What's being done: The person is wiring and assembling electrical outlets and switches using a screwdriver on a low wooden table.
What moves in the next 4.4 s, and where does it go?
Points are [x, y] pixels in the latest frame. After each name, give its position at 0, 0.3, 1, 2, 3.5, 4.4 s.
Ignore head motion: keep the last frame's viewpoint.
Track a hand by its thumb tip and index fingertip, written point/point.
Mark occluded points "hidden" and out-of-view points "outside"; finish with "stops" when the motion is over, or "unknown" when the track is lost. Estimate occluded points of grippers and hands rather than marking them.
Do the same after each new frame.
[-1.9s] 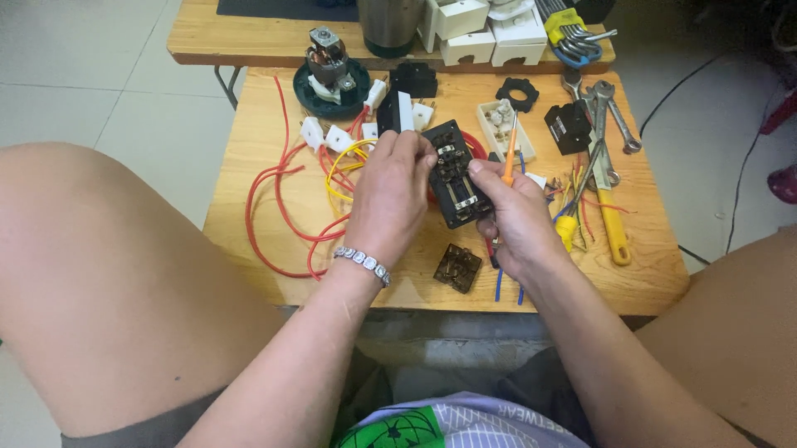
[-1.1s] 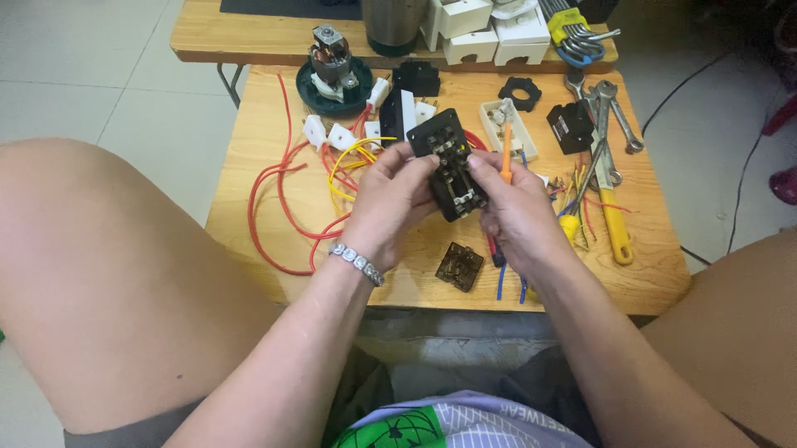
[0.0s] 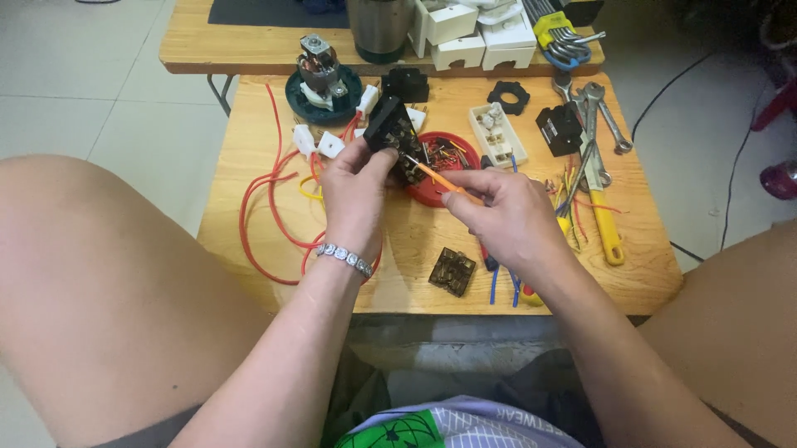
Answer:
orange tester screwdriver: [446, 184] [439, 182] [453, 205] [457, 213] [451, 210] [446, 201]
right hand: [454, 204]/[449, 181] [452, 198]/[445, 184] [457, 188]/[446, 196] [447, 179]/[434, 196] [453, 188]/[436, 194] [436, 204]/[435, 177]

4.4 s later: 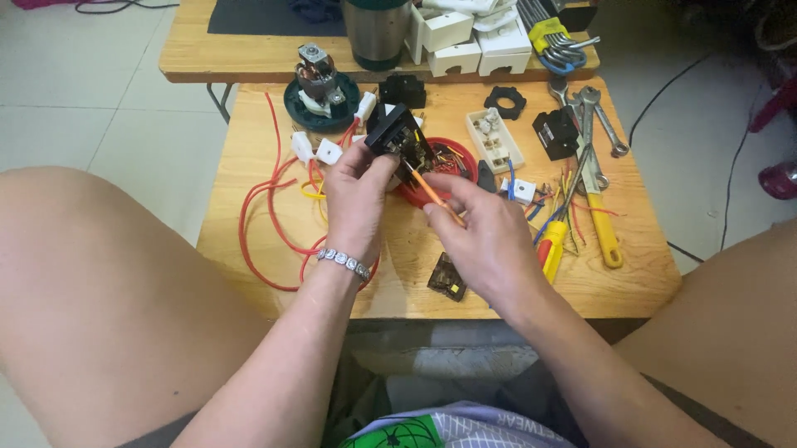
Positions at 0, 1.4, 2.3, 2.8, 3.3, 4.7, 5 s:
black electrical switch base: [401, 142] [404, 144] [419, 159] [411, 162] [362, 138] [373, 133] [382, 133]
orange tester screwdriver: [442, 205] [455, 217] [489, 190] [500, 177] [508, 167] [496, 176] [494, 175]
left hand: [393, 161]/[390, 137] [399, 163]/[396, 142] [389, 147]/[392, 151] [360, 137]/[371, 154] [313, 142]/[330, 157] [368, 151]/[359, 130] [380, 161]/[366, 129]
right hand: [432, 209]/[431, 182] [446, 187]/[434, 191] [422, 203]/[456, 148] [453, 188]/[477, 136] [478, 196]/[477, 184] [471, 205]/[466, 190] [471, 206]/[464, 188]

